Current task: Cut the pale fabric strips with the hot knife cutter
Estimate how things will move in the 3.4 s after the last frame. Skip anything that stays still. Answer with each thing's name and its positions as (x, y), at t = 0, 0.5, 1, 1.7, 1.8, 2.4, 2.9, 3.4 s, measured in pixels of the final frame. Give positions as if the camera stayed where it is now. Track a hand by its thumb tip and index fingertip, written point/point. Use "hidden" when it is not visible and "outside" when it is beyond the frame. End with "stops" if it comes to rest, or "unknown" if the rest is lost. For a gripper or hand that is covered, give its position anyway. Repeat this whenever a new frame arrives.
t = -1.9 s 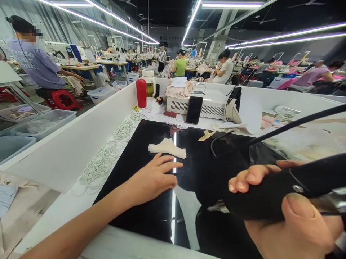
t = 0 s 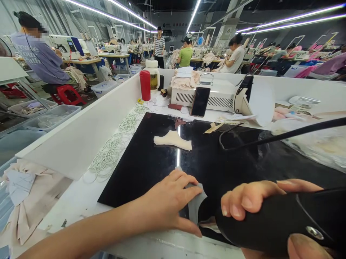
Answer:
black hot knife cutter: (289, 223) (319, 199) (306, 200) (309, 188) (312, 198) (312, 201) (309, 199) (309, 222)
sheer pale fabric piece: (195, 203) (204, 194) (204, 202) (207, 199) (207, 198) stops
left hand: (202, 237)/(205, 195) (194, 198)/(197, 199) (196, 212)/(206, 206) (196, 226)/(205, 210) (197, 226)/(206, 208) (196, 227)/(207, 207) (201, 227)/(208, 207) (199, 229)/(209, 209)
right hand: (294, 223)/(283, 185) (308, 190)/(320, 169) (301, 206)/(295, 172) (289, 185)/(296, 166) (305, 198)/(299, 171) (302, 202)/(300, 172) (292, 198)/(295, 171) (291, 220)/(286, 188)

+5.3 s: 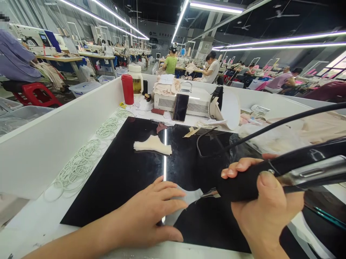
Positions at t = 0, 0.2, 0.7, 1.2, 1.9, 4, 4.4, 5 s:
black hot knife cutter: (284, 171) (269, 168) (307, 167) outside stops
sheer pale fabric piece: (183, 200) (177, 200) (170, 193) (164, 185) (152, 144) hidden hidden hidden
left hand: (180, 238)/(189, 209) (174, 204)/(180, 188) (180, 197)/(178, 192) (164, 178)/(164, 176) (154, 140)/(153, 134) unknown

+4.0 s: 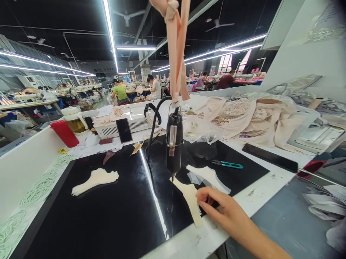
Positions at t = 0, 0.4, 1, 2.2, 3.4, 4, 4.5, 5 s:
sheer pale fabric piece: (196, 178) (196, 178) (192, 176) (160, 232) (119, 246) (113, 240) (119, 248) (119, 233)
right hand: (201, 200)/(199, 205) (199, 194)/(196, 195) (197, 167)/(196, 166) unknown

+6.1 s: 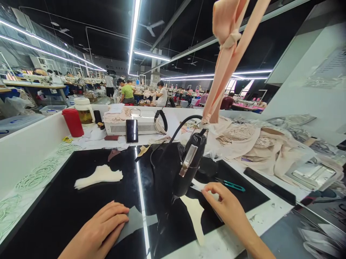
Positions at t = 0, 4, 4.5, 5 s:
sheer pale fabric piece: (199, 187) hidden outside (133, 226)

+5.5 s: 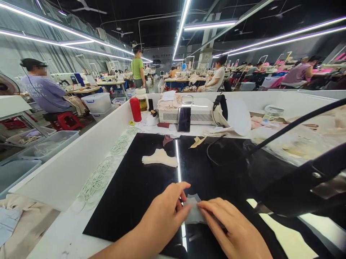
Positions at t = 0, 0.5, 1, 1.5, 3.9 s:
black hot knife cutter: (311, 183) (311, 183) (311, 183) (311, 183) (285, 173)
sheer pale fabric piece: (194, 212) (191, 212) (192, 212) (192, 212) (208, 225)
sheer pale fabric piece: (193, 209) (191, 210) (191, 210) (191, 210) (209, 225)
left hand: (187, 208)/(191, 189) (185, 209)/(191, 192) (183, 211)/(191, 193) (183, 209)/(190, 193) (217, 245)/(200, 226)
right hand: (205, 212)/(197, 209) (202, 215)/(196, 212) (202, 213)/(196, 210) (202, 212)/(198, 212) (250, 182)/(250, 166)

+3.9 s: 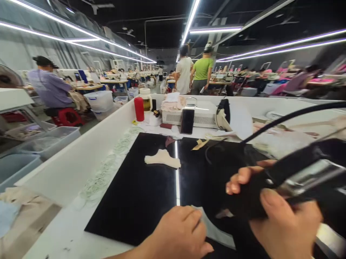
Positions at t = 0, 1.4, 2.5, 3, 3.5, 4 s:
black hot knife cutter: (292, 180) (266, 177) (275, 173) (306, 192) (302, 190) (298, 189)
sheer pale fabric piece: (211, 229) (215, 232) (214, 232) (199, 209) (201, 209) (208, 209)
sheer pale fabric piece: (211, 229) (215, 232) (214, 232) (199, 209) (201, 209) (208, 209)
left hand: (220, 250)/(202, 229) (218, 245)/(204, 230) (213, 242)/(202, 229) (197, 221)/(195, 211) (198, 224)/(197, 211) (218, 238)/(213, 220)
right hand: (261, 187)/(259, 171) (234, 177)/(240, 164) (237, 174)/(242, 162) (259, 187)/(261, 174) (255, 185)/(261, 173) (257, 186)/(264, 174)

